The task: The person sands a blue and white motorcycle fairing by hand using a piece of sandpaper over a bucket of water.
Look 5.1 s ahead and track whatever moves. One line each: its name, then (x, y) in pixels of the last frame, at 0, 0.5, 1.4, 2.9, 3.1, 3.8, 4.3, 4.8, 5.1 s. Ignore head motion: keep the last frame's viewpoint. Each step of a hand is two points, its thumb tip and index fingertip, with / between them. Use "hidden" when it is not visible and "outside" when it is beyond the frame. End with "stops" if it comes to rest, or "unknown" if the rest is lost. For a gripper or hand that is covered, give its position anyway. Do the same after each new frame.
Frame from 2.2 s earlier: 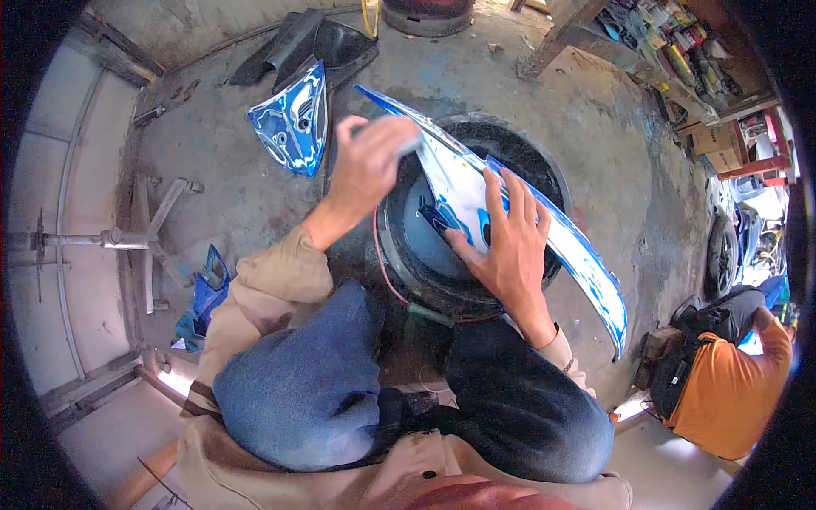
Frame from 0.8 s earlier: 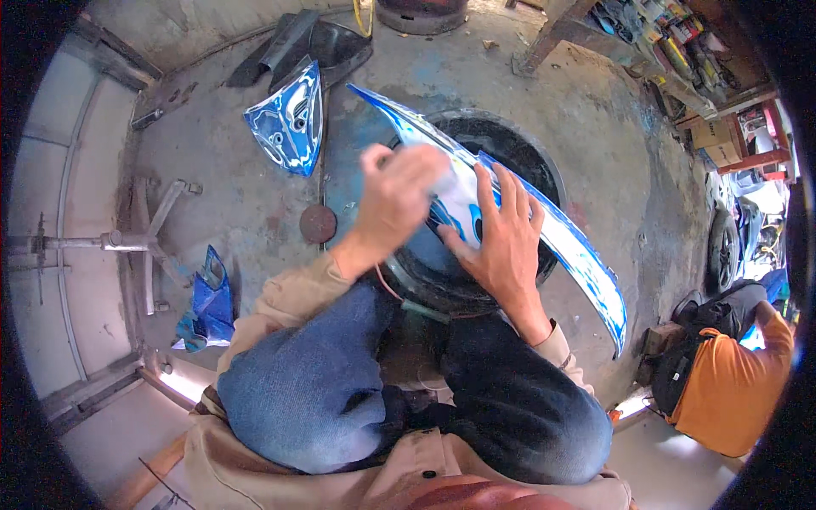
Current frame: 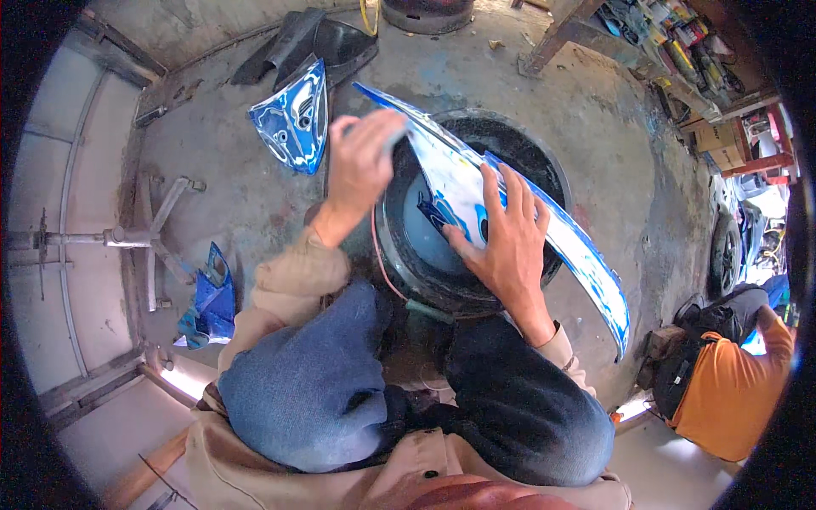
round red and grey sandpaper: (390, 134) (407, 157) (376, 113) (401, 154) (355, 94) (350, 113) (360, 104) (390, 123) (396, 128)
left hand: (386, 140)/(405, 123) (383, 149)/(413, 137) (379, 132)/(399, 118) (388, 161)/(416, 149) (360, 101)/(373, 89) (340, 98)/(343, 90) (371, 101)/(362, 83) (406, 119)/(410, 100) (398, 137)/(407, 119)

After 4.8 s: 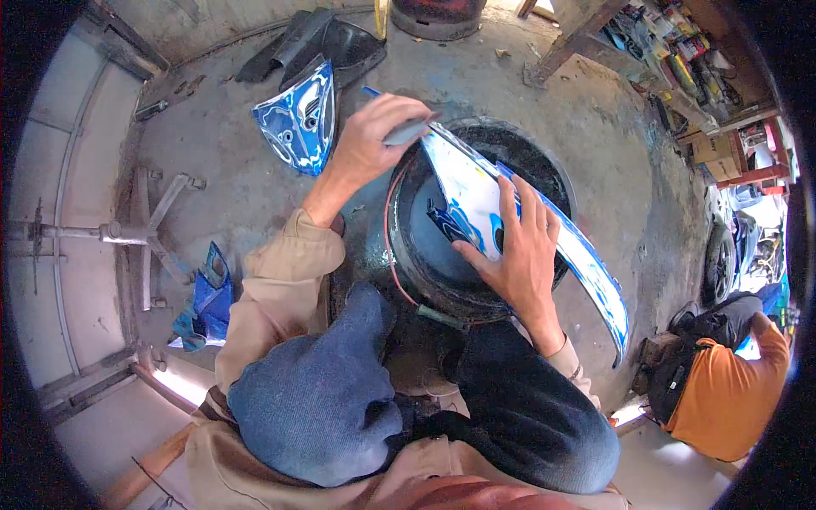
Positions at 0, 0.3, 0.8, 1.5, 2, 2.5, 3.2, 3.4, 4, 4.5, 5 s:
round red and grey sandpaper: (404, 129) (408, 134) (422, 163) (395, 132) (375, 120) (362, 122) (401, 141) (407, 153) (393, 130) (397, 137) (395, 129)
left hand: (420, 125)/(425, 107) (410, 143)/(420, 126) (408, 172)/(429, 170) (389, 148)/(405, 140) (378, 129)/(389, 112) (377, 119)/(372, 104) (385, 145)/(412, 124) (388, 148)/(412, 128) (387, 145)/(411, 124) (392, 148)/(415, 128) (384, 146)/(410, 123)

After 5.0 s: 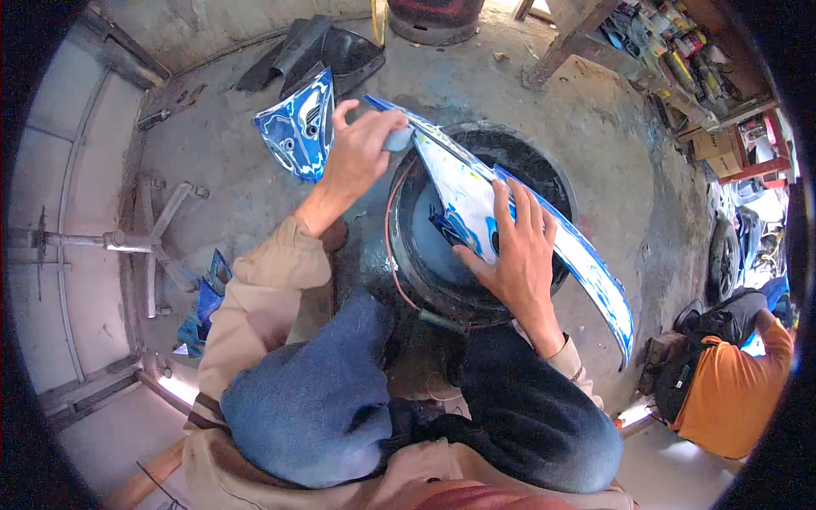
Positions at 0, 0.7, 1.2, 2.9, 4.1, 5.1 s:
round red and grey sandpaper: (393, 135) (408, 157) (408, 158) (408, 154) (385, 118) (464, 216)
left hand: (383, 152)/(407, 129) (394, 162)/(421, 144) (391, 158)/(414, 138) (393, 157)/(413, 137) (401, 145)/(411, 129) (458, 224)/(486, 215)

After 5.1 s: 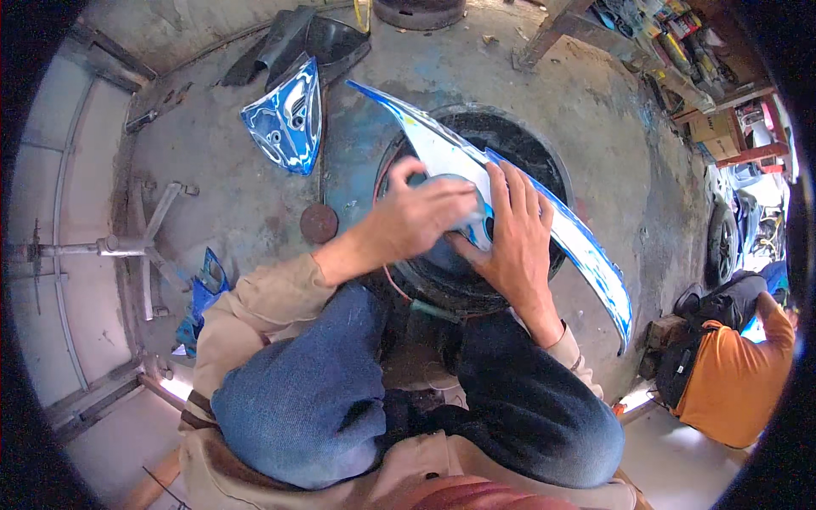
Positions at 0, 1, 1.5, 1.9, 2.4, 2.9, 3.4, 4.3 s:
round red and grey sandpaper: (453, 201) (394, 134) (409, 149) (371, 114) (373, 113) (362, 94) (402, 123) (402, 126)
left hand: (446, 210)/(475, 200) (396, 144)/(412, 132) (406, 153)/(421, 141) (374, 116)/(383, 105) (379, 116)/(383, 104) (361, 93)/(365, 81) (403, 123)/(410, 109) (405, 130)/(405, 114)

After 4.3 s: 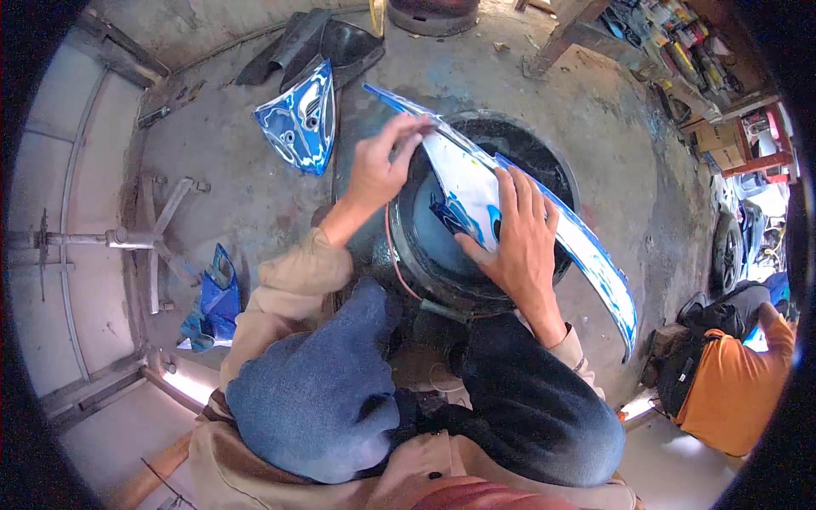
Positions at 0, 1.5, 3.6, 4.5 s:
round red and grey sandpaper: (416, 129) (400, 127) (380, 103) (398, 122)
left hand: (419, 133)/(420, 117) (403, 133)/(414, 122) (389, 118)/(397, 102) (394, 125)/(400, 111)

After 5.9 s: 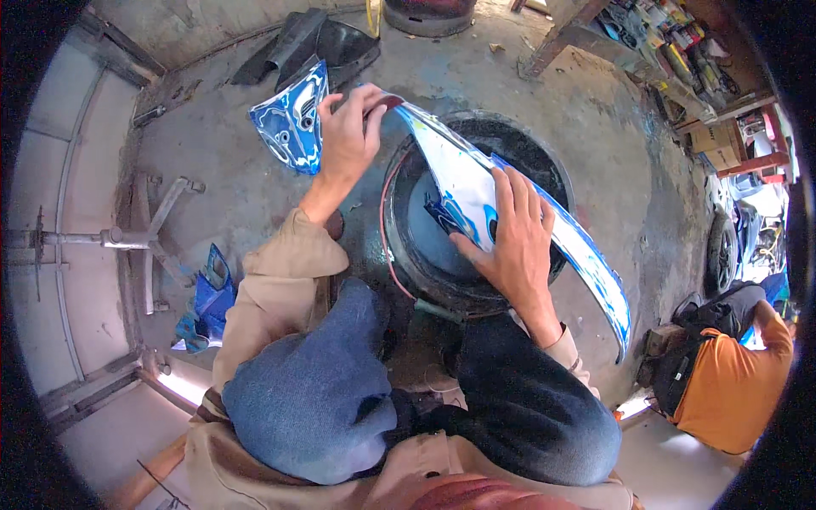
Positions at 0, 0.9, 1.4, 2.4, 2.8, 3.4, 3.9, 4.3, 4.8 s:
long blue and white motorcycle fairing: (491, 193) (495, 197) (493, 195) hidden hidden (498, 195) (500, 196) (500, 197) (519, 212)
round red and grey sandpaper: (380, 103) (408, 138) (386, 121) (417, 141) (389, 116) (394, 120) (423, 143) (368, 110) (388, 145)
left hand: (388, 115)/(388, 97) (408, 133)/(413, 120) (389, 124)/(399, 112) (415, 144)/(422, 134) (401, 130)/(409, 117) (403, 129)/(412, 114) (410, 144)/(424, 130) (367, 108)/(365, 91) (388, 132)/(387, 113)

